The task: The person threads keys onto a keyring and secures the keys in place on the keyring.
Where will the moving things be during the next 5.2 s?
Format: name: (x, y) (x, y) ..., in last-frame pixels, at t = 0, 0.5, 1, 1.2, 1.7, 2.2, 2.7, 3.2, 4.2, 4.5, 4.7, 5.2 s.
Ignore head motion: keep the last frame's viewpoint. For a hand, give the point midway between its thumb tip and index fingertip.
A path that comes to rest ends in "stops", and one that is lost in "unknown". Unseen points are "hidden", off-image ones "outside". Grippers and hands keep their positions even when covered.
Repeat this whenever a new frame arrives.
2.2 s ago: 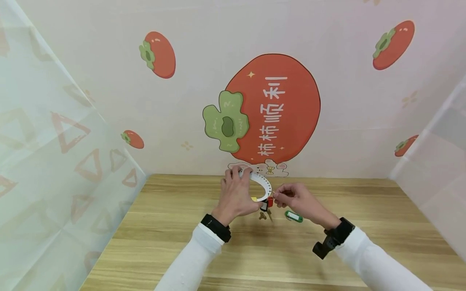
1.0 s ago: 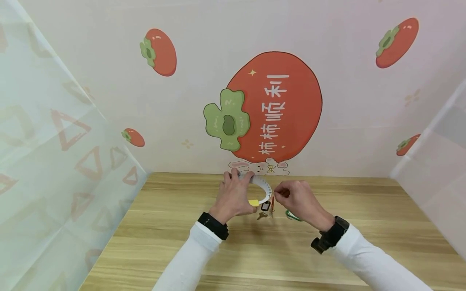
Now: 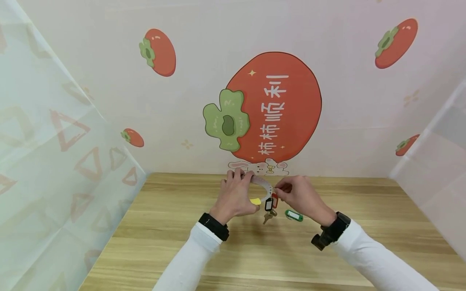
left hand: (253, 191) (255, 193) (254, 191) (253, 192) (253, 196) (253, 198) (254, 200) (255, 194) (254, 194) (253, 191) (253, 191) (257, 196)

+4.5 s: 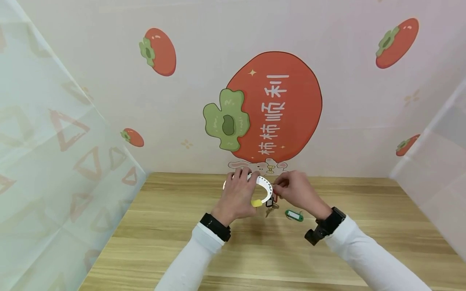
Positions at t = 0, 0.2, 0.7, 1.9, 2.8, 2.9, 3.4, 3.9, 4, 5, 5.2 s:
right hand: (269, 190) (270, 190) (268, 195) (273, 190) (271, 197) (271, 197) (271, 200) (273, 202) (271, 197) (273, 194) (273, 193)

